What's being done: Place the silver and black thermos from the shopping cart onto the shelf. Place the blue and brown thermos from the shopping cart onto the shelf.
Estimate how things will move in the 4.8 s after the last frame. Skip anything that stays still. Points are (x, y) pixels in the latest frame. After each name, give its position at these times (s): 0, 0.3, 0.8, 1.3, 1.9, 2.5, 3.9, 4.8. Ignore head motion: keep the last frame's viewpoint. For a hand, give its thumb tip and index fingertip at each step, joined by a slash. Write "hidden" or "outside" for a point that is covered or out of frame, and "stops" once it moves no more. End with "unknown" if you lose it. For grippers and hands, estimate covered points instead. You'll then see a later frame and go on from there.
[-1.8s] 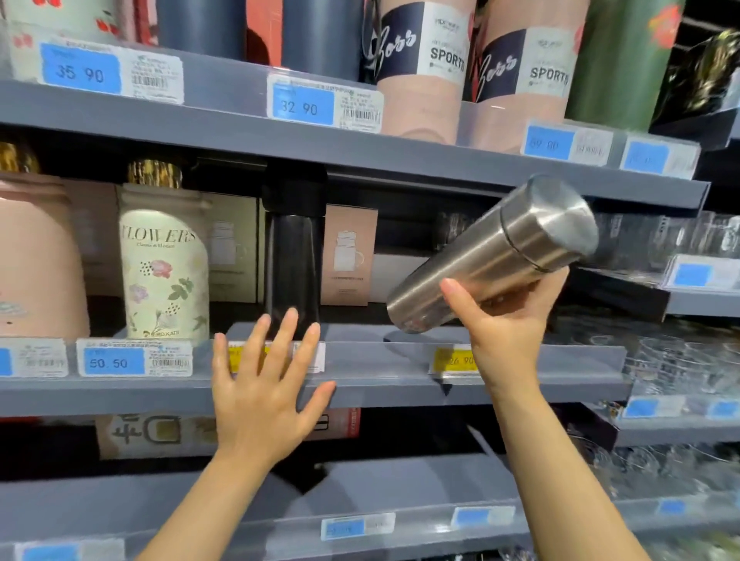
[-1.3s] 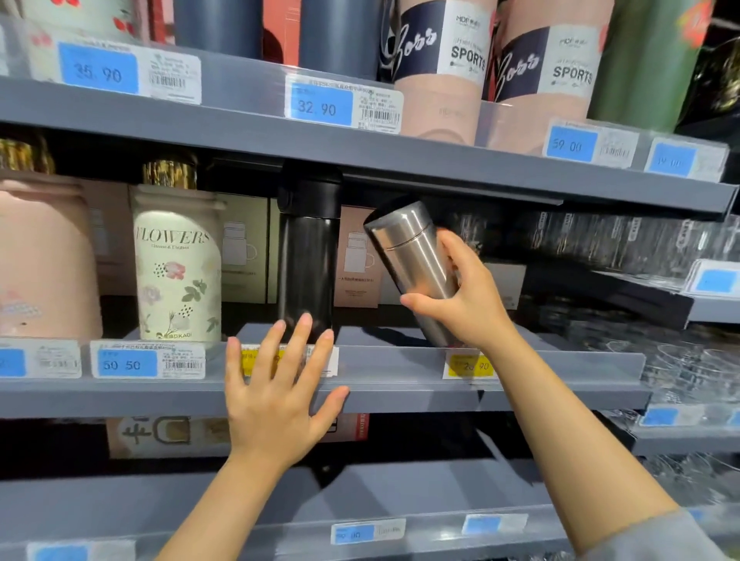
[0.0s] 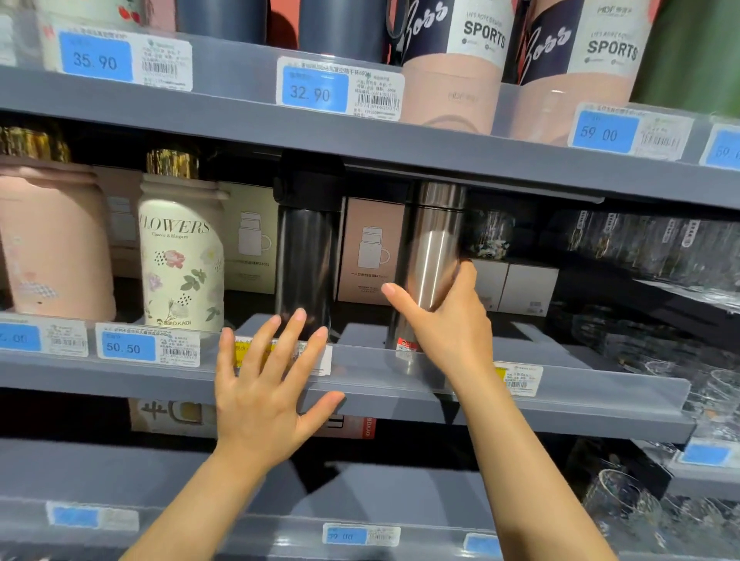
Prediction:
left hand: (337, 377)/(317, 322) (265, 444)/(261, 393) unknown
right hand: (386, 284)/(454, 259) (360, 375)/(388, 332) outside unknown

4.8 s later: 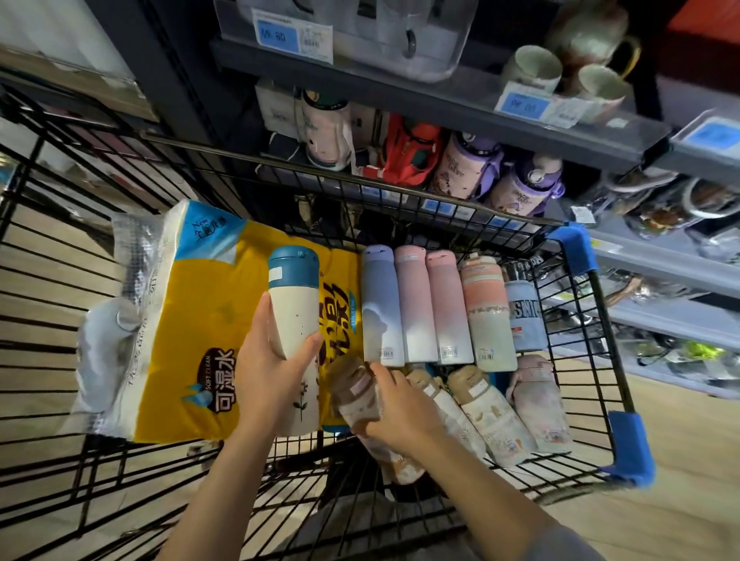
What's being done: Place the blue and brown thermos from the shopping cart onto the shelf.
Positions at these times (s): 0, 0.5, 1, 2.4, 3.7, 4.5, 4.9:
cream thermos with teal lid: (295, 338) (287, 341) (283, 348) outside hidden outside outside
leaf-patterned thermos with brown lid: (376, 422) (376, 419) (382, 401) outside hidden hidden hidden
left hand: (324, 331)/(272, 287) (311, 335)/(265, 291) (324, 351)/(254, 297) outside unknown
right hand: (358, 423)/(369, 358) (352, 401)/(377, 350) (353, 417)/(388, 352) unknown

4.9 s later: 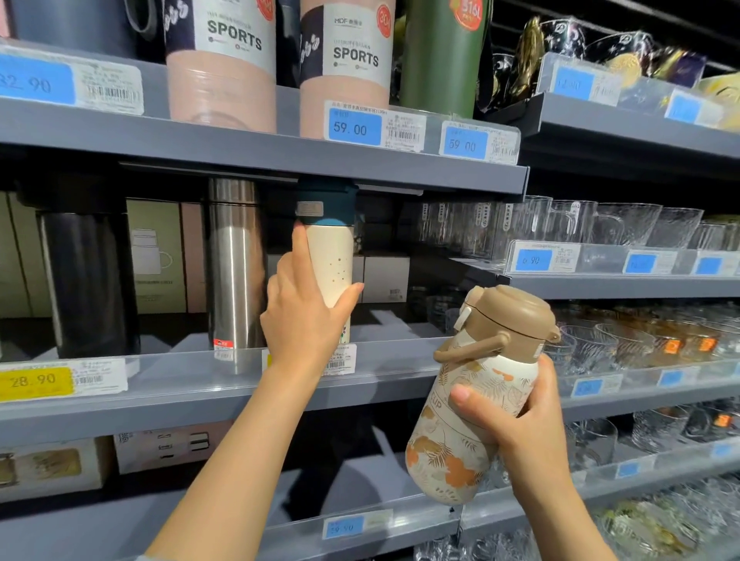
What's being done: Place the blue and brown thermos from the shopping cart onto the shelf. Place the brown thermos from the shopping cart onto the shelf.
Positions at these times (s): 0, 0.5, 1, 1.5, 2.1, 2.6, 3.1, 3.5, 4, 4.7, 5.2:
leaf-patterned thermos with brown lid: (480, 393) (517, 282) (408, 265) (411, 277) (405, 278) (402, 276) hidden hidden hidden hidden hidden
left hand: (361, 282)/(293, 223) (356, 296)/(307, 233) (353, 345)/(344, 302) (351, 346)/(341, 302) (350, 344)/(340, 305) (304, 394)/(308, 371) outside unknown
right hand: (462, 408)/(493, 344) (466, 304)/(556, 259) (378, 287)/(422, 222) (378, 257)/(435, 245) (365, 282)/(435, 240) (389, 354)/(409, 317) outside unknown

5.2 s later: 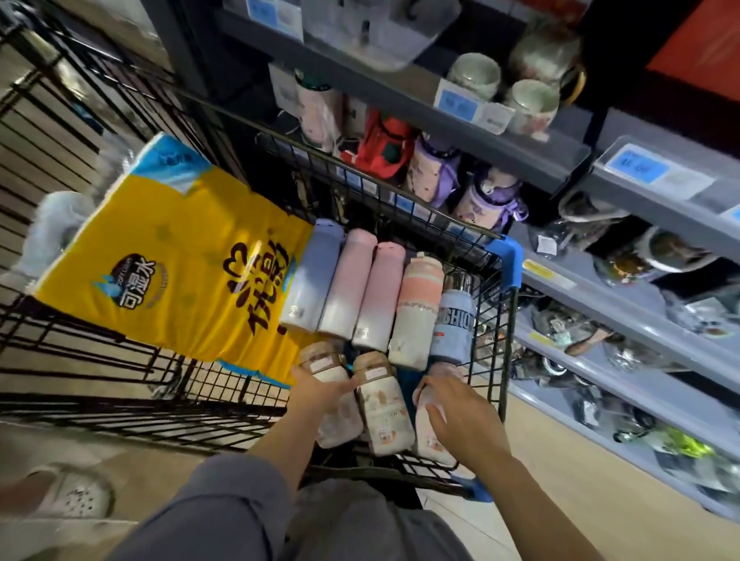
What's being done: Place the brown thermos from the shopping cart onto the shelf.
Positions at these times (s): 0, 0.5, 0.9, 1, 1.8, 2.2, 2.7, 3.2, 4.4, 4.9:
patterned white thermos with brown lid: (332, 396) (305, 357) (273, 367) (271, 366) (336, 311) (564, 262) outside (682, 245) (650, 218) outside
patterned white thermos with brown lid: (383, 405) (379, 402) (373, 399) (371, 398) (450, 332) outside outside outside (727, 104) (727, 104)
left hand: (361, 379)/(292, 366) (337, 375)/(281, 323) (306, 397)/(251, 339) (306, 396)/(248, 337) (382, 353)/(322, 272) (613, 318)/(577, 210) outside outside/(707, 188) outside/(737, 147) outside
right hand: (429, 396)/(424, 371) (368, 406)/(397, 361) (350, 419)/(389, 349) (350, 422)/(385, 350) (409, 361)/(483, 280) (719, 365)/outside outside outside outside outside

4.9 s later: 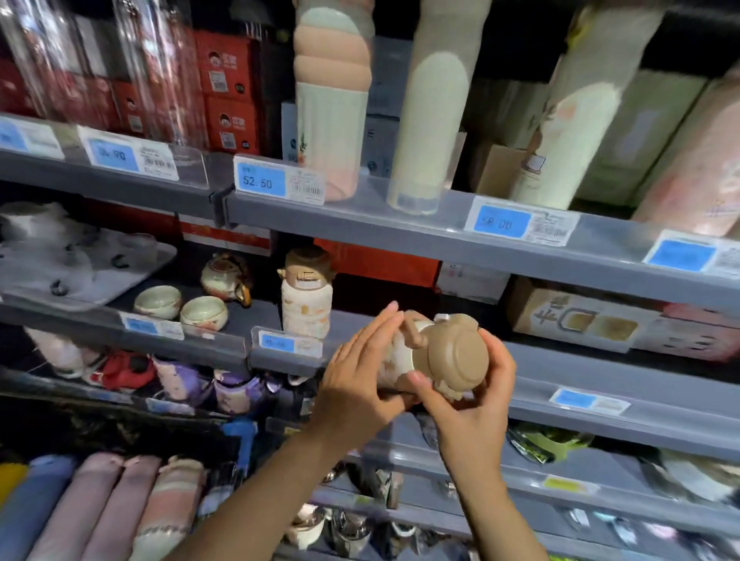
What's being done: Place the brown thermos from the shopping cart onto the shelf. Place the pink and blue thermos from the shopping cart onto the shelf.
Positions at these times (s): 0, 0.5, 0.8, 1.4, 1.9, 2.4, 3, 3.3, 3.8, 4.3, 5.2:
patterned white thermos with brown lid: (430, 356) (414, 308) (393, 308) stops
pink patterned thermos with handle: outside outside outside outside outside outside outside outside outside (142, 551) (116, 493)
blue gradient thermos: (32, 507) (32, 507) (32, 507) (32, 507) (32, 507) (32, 507) (32, 507) (32, 507) (32, 507) (32, 507) (9, 528)
left hand: (417, 380)/(396, 309) (344, 407)/(331, 341) (339, 413)/(331, 343) (310, 417)/(306, 380) outside outside outside outside outside outside/(108, 544) (7, 551)/outside
right hand: (405, 378)/(474, 333) (402, 308)/(433, 280) (378, 299)/(403, 307) (392, 347)/(426, 308) outside/(181, 526) outside outside outside outside outside/(203, 477) (89, 535)/(170, 415)

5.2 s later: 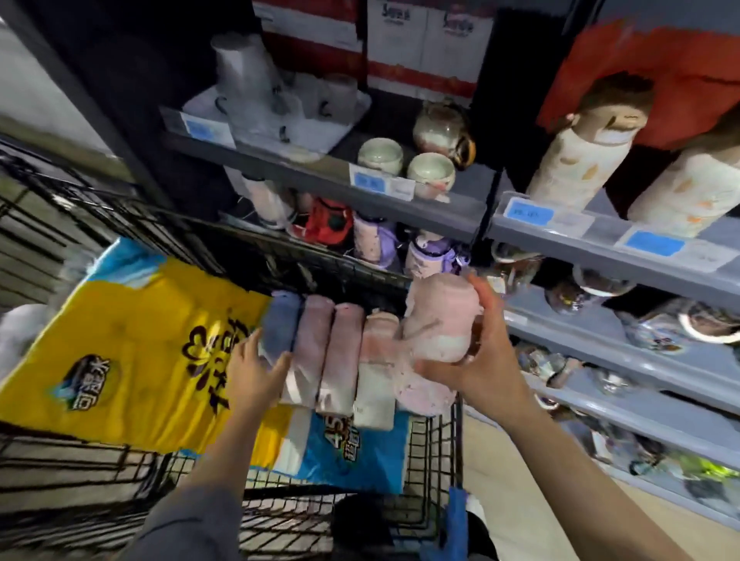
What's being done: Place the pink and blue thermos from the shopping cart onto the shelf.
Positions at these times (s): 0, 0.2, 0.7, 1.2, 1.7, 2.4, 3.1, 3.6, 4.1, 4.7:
pink patterned thermos with handle: (435, 341) (410, 342) (420, 338) (687, 386) outside outside outside outside stops
blue gradient thermos: (275, 338) (277, 345) (279, 347) (448, 357) (702, 373) (634, 325) (635, 312) outside outside outside
left hand: (287, 355)/(258, 337) (286, 356)/(253, 333) (296, 361)/(269, 336) (523, 397)/(441, 333) outside/(728, 347) outside/(670, 306) outside/(652, 279) outside outside outside
right hand: (412, 369)/(459, 276) (386, 368)/(431, 287) (398, 361)/(446, 289) (651, 424)/(736, 316) outside outside outside outside outside outside

